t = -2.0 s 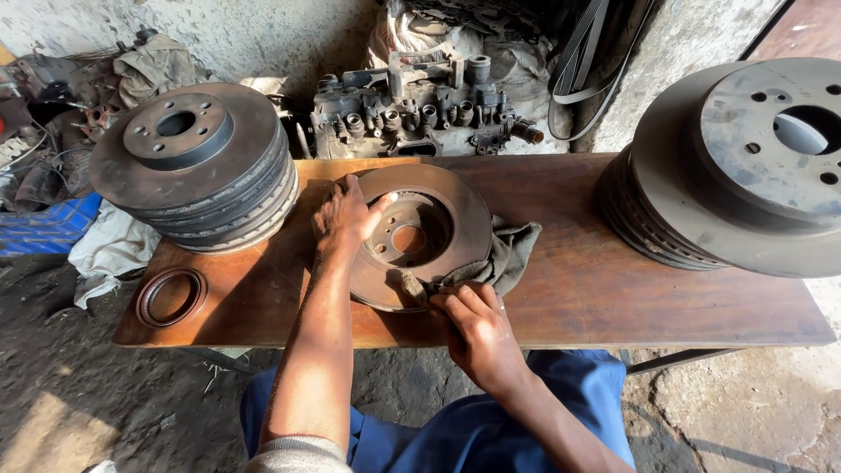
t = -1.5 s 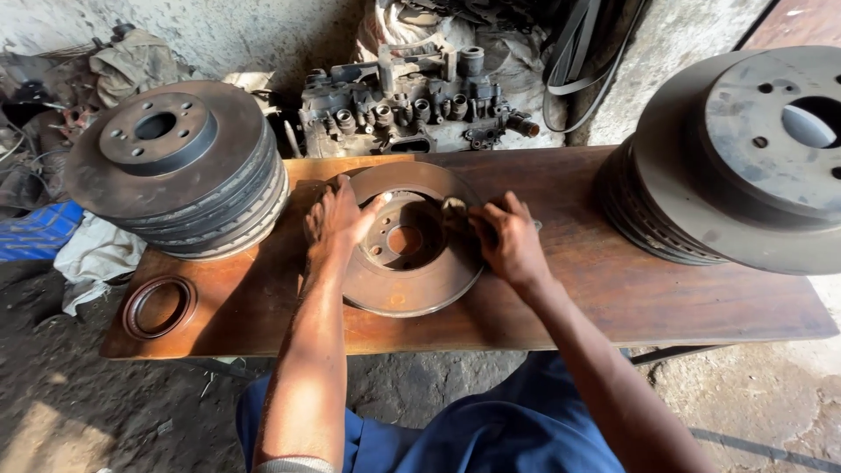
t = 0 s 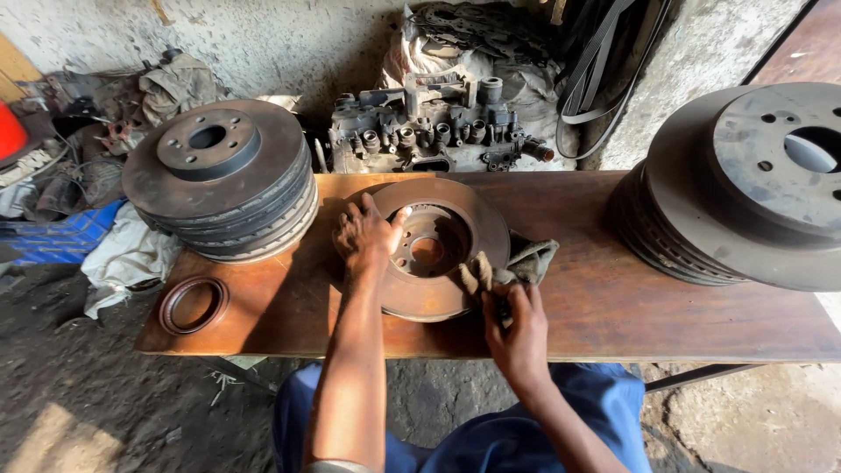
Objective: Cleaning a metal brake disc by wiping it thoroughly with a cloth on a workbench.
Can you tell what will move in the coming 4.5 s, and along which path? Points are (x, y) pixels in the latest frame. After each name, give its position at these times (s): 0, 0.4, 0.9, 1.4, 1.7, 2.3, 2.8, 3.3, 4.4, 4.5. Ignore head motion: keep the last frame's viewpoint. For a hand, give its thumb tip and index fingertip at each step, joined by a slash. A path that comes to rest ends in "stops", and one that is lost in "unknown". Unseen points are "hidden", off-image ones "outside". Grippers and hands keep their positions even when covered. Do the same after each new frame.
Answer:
dirty grey-green cloth: (515, 269) (494, 224) (540, 237) (542, 237) (545, 230) (544, 227) (523, 238) (511, 254) (500, 231) (502, 236)
left hand: (405, 212)/(365, 197) (382, 229)/(333, 229) (431, 201)/(397, 180) (423, 214)/(391, 180) (429, 213)/(389, 174) (430, 217)/(388, 183) (428, 212)/(381, 177) (424, 209)/(381, 170) (423, 216)/(378, 173) (422, 218)/(375, 173)
right hand: (487, 297)/(496, 294) (491, 227)/(497, 221) (480, 255)/(479, 248) (471, 236)/(476, 229) (458, 202)/(462, 194) (466, 209)/(475, 206) (475, 262)/(478, 252) (469, 287)/(471, 281) (443, 178)/(444, 173) (443, 180)/(446, 176)

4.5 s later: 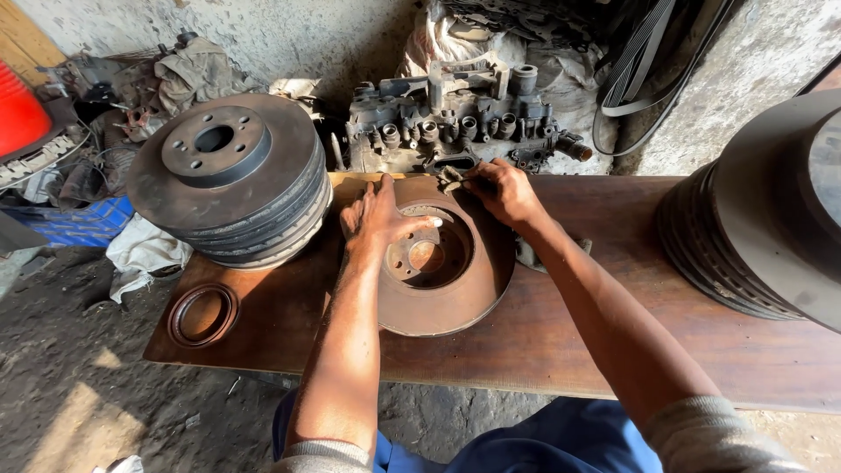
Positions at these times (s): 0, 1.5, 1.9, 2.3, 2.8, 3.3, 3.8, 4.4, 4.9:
dirty grey-green cloth: (528, 250) (569, 286) (569, 274) (572, 262) (570, 267) (560, 283) (565, 278) (561, 255) (562, 271)
right hand: (466, 186)/(468, 181) (495, 268)/(494, 261) (481, 219)/(486, 214) (460, 184)/(467, 180) (466, 215)/(473, 207) (479, 302)/(484, 293) (468, 264)/(474, 256) (454, 200)/(455, 183) (477, 255)/(480, 243)

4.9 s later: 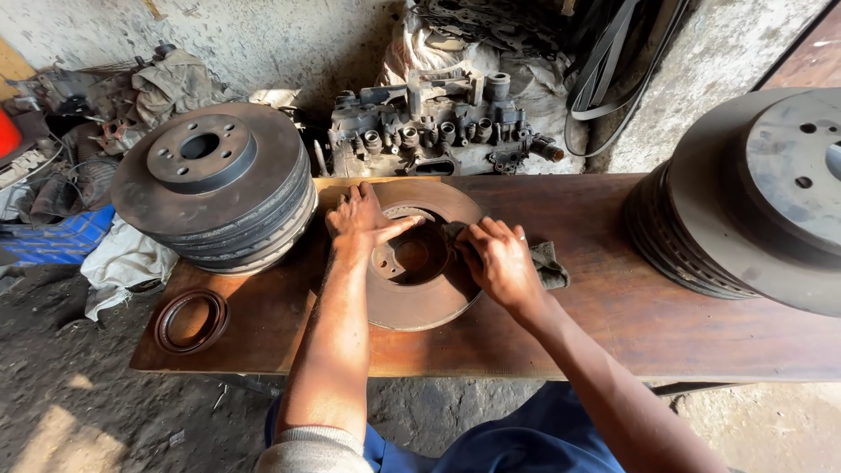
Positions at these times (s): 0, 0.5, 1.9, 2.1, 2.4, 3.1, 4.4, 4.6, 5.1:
dirty grey-green cloth: (540, 263) (512, 283) (458, 212) (474, 241) (508, 273) (459, 196) (506, 285) (504, 289) (454, 211)
left hand: (417, 223)/(363, 180) (414, 220)/(355, 185) (397, 228)/(346, 222) (398, 228)/(344, 221) (394, 228)/(342, 221) (391, 226)/(341, 220) (389, 228)/(348, 226) (389, 226)/(341, 224) (388, 221)/(339, 220)
right hand: (460, 252)/(462, 240) (452, 319)/(453, 310) (475, 232)/(457, 219) (491, 265)/(467, 254) (491, 304)/(465, 288) (475, 208)/(456, 199) (460, 323)/(448, 290) (469, 334)/(448, 315) (472, 231)/(470, 199)

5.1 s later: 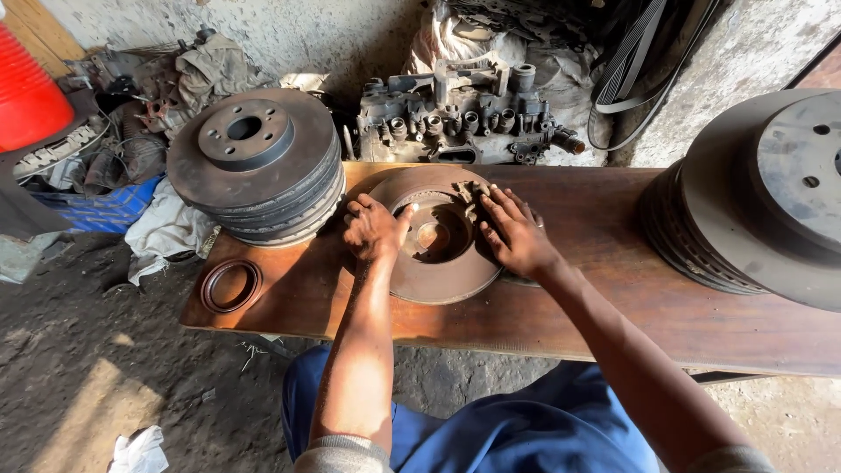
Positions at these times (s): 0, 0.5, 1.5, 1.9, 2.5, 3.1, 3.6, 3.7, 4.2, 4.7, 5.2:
dirty grey-green cloth: (476, 200) (475, 222) (491, 292) (458, 297) (474, 296) (490, 259) (466, 258) (452, 267) (455, 300) (453, 299) (449, 277)
right hand: (491, 219)/(491, 190) (465, 258)/(477, 218) (387, 327)/(404, 270) (366, 315)/(371, 277) (396, 333)/(400, 282) (474, 302)/(494, 245) (430, 323)/(464, 255) (412, 334)/(445, 267) (368, 313)/(368, 275) (370, 307)/(367, 269) (420, 328)/(418, 281)

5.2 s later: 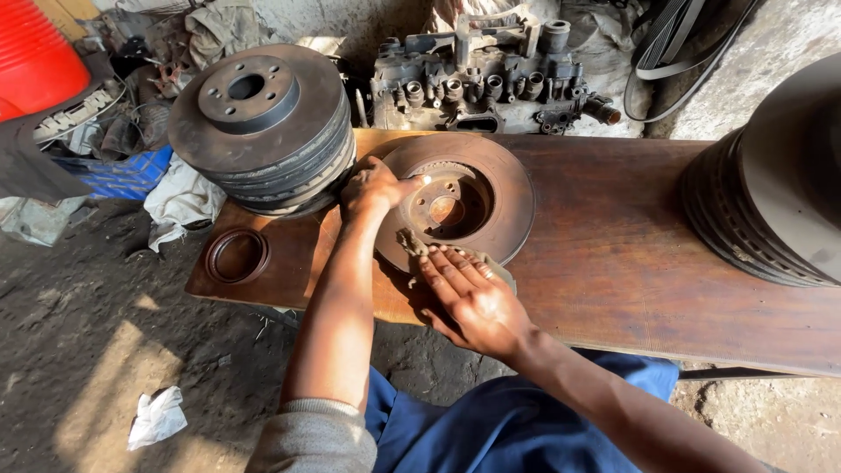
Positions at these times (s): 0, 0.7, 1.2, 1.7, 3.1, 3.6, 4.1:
rusty brake disc: (447, 206) (448, 210) (446, 209) (447, 210) (493, 169) (494, 175) (490, 178)
dirty grey-green cloth: (457, 259) (497, 230) (450, 249) (452, 276) (538, 287) (584, 241) (593, 249)
left hand: (428, 184)/(370, 164) (419, 172)/(375, 164) (420, 169)/(374, 163) (407, 155)/(384, 165) (519, 110)/(485, 79) (532, 121)/(495, 89) (518, 133)/(503, 85)
right hand: (423, 313)/(423, 262) (487, 287)/(505, 212) (425, 309)/(451, 238) (466, 299)/(468, 283) (544, 302)/(537, 267) (583, 225)/(609, 245) (642, 192)/(654, 205)

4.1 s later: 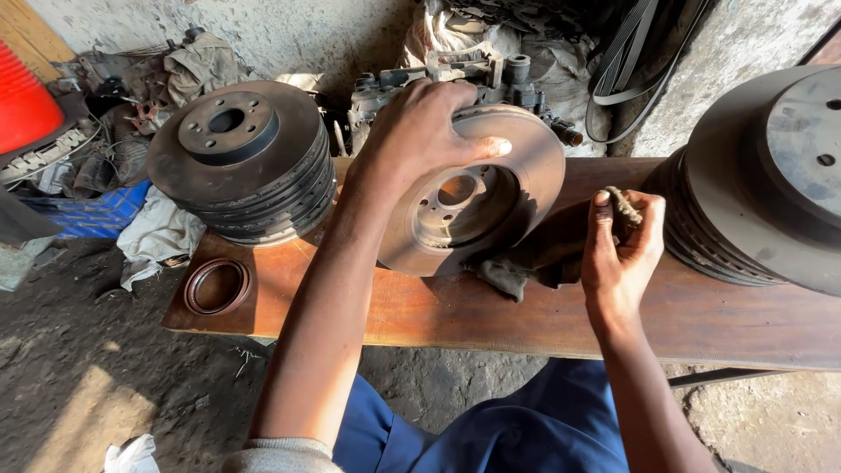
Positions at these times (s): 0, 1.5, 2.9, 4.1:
dirty grey-green cloth: (565, 252) (502, 261) (491, 272) (505, 268)
left hand: (488, 149)/(472, 106) (486, 142)/(478, 91) (486, 139)/(470, 88) (478, 137)/(455, 89)
right hand: (604, 196)/(616, 208) (461, 254)/(430, 219) (427, 225)/(432, 198) (442, 242)/(425, 224)

